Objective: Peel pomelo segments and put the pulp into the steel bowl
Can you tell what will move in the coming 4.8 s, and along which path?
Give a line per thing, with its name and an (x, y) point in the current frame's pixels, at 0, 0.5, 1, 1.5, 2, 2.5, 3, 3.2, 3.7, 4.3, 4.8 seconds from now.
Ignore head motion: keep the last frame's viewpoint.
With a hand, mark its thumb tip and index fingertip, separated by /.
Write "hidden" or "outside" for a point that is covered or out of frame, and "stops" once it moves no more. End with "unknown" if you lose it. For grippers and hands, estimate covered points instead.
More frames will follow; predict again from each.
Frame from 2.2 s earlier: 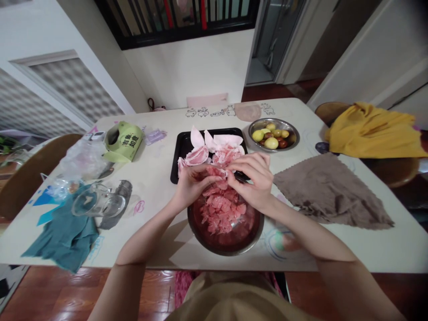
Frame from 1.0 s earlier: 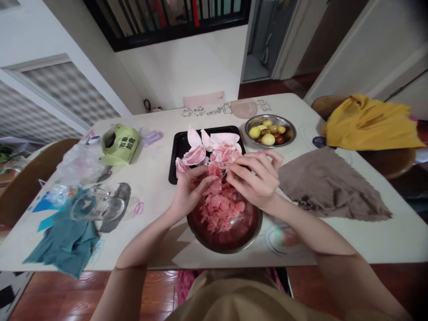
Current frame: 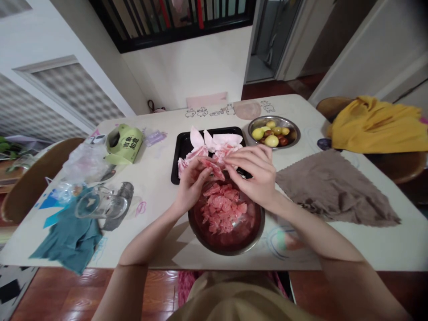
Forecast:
pink pomelo segment: (212, 168) (214, 170) (216, 176) (220, 180) (221, 181) (218, 181) (214, 177) (213, 173) (215, 172) (216, 175) (219, 184)
left hand: (214, 168)/(215, 166) (215, 174)/(218, 167) (219, 175)/(221, 171) (217, 177)/(223, 175) (221, 181)/(225, 177) (218, 181)/(221, 176) (211, 176)/(212, 171) (210, 171)/(210, 168) (213, 170)/(213, 165) (216, 176)/(219, 171) (217, 184)/(222, 181)
right hand: (228, 163)/(224, 162) (228, 171)/(224, 172) (227, 171)/(224, 173) (227, 176)/(226, 179) (226, 178)/(227, 181) (232, 176)/(231, 179) (238, 164)/(237, 169) (238, 153)/(232, 156) (232, 156)/(225, 155) (228, 170)/(226, 174) (230, 176)/(228, 181)

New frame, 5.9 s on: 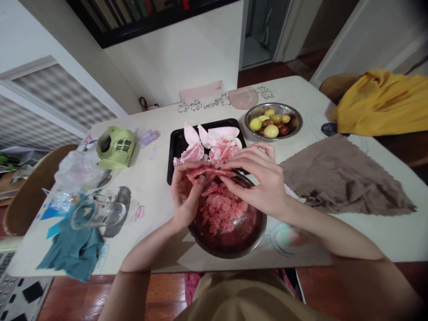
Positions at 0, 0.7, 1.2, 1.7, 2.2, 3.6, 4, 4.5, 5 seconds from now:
pink pomelo segment: (207, 173) (201, 183) (202, 183) (208, 171) (208, 174) (204, 172) (207, 174) (209, 175) (201, 183)
left hand: (205, 180)/(199, 168) (214, 181)/(211, 180) (213, 182)/(209, 178) (211, 175)/(214, 170) (212, 176)/(213, 173) (209, 172)/(212, 168) (210, 175)/(214, 171) (211, 178)/(215, 174) (209, 182)/(211, 179)
right hand: (224, 173)/(224, 171) (223, 173)/(222, 172) (228, 165)/(227, 166) (223, 166)/(218, 165) (221, 169)/(217, 167) (217, 166)/(215, 166) (219, 168)/(217, 169) (220, 170)/(218, 170) (217, 175)/(214, 174)

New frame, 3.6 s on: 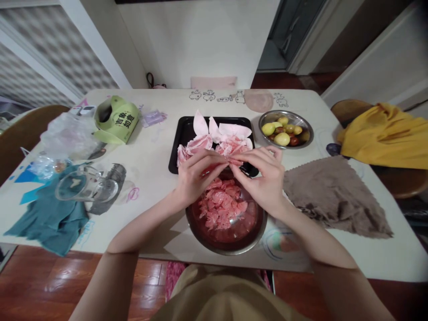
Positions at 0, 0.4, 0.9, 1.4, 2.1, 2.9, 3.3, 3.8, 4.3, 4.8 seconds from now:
pink pomelo segment: (219, 165) (222, 168) (223, 169) (216, 176) (207, 171) (201, 153) (208, 154) (207, 155) (210, 161) (209, 157)
left hand: (225, 166)/(229, 163) (225, 170)/(232, 166) (225, 172)/(232, 169) (224, 177)/(231, 174) (222, 169)/(224, 170) (213, 150)/(215, 144) (218, 156)/(212, 140) (218, 157)/(212, 141) (214, 160)/(216, 146) (219, 159)/(216, 145)
right hand: (233, 161)/(231, 161) (235, 165)/(233, 165) (236, 167)/(234, 167) (235, 171)/(233, 169) (238, 171)/(234, 171) (222, 177)/(217, 176) (227, 160)/(224, 161) (221, 154)/(218, 157) (219, 161)/(220, 166) (218, 156)/(219, 157)

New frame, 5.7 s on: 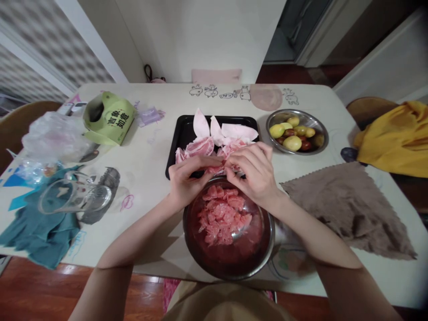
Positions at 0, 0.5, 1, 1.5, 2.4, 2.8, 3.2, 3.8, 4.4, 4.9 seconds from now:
pink pomelo segment: (215, 169) (219, 173) (222, 183) (224, 187) (219, 190) (220, 188) (215, 183) (218, 193) (220, 195) (214, 197)
left hand: (217, 169)/(222, 166) (217, 174)/(223, 172) (221, 185)/(225, 190) (223, 191)/(225, 190) (225, 192)/(230, 178) (230, 192)/(231, 175) (230, 183)/(229, 169) (238, 193)/(238, 167) (242, 199)/(245, 185) (238, 192)/(246, 190)
right hand: (228, 163)/(227, 168) (228, 166)/(226, 168) (229, 172)/(228, 175) (234, 177)/(235, 175) (232, 184)/(233, 184) (243, 168)/(245, 171) (251, 165)/(253, 168) (250, 188)/(252, 192) (246, 183)/(245, 186) (241, 193)/(242, 194)

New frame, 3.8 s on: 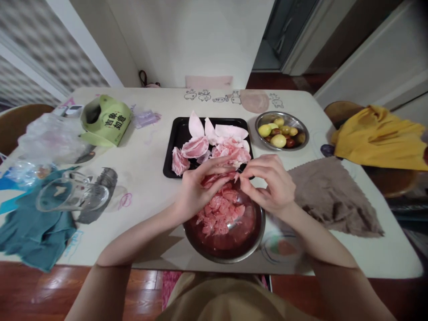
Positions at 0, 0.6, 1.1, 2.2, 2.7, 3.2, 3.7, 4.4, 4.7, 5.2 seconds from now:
left hand: (231, 181)/(231, 158) (235, 187)/(237, 175) (231, 179)/(237, 177) (229, 175)/(231, 168) (218, 173)/(219, 173) (216, 176)/(216, 179) (215, 174)/(221, 179) (221, 181)/(215, 182) (209, 165)/(219, 166) (211, 164)/(219, 166)
right hand: (241, 175)/(242, 176) (238, 172)/(237, 173) (234, 180)/(235, 181) (234, 170)/(233, 169) (235, 156)/(234, 156) (236, 151)/(226, 152) (233, 156)/(224, 153) (233, 161)/(225, 158) (220, 179)/(216, 177) (205, 192)/(202, 191)

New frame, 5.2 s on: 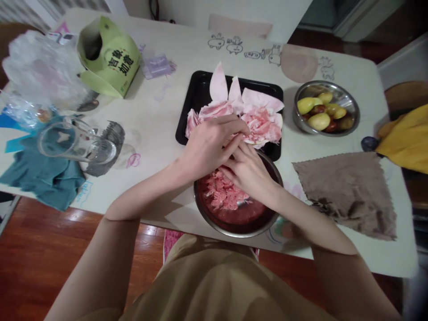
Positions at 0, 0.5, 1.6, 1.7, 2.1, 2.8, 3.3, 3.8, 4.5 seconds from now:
small chunk of pomelo pulp: hidden hidden hidden hidden (238, 165) (261, 154) (272, 157) (280, 171) (281, 175)
left hand: (241, 134)/(248, 138) (238, 131)/(247, 135) (231, 167)/(243, 177) (231, 166)/(243, 176) (240, 167)/(243, 167) (258, 160)/(266, 155) (263, 164)/(282, 157) (261, 172)/(291, 173) (254, 180)/(294, 182)
right hand: (221, 166)/(217, 165) (220, 165)/(216, 166) (262, 118)/(250, 120) (265, 120)/(252, 120) (269, 145)/(255, 144) (281, 152)/(268, 150) (295, 163)/(289, 165) (291, 174)/(286, 177) (284, 180)/(284, 185)

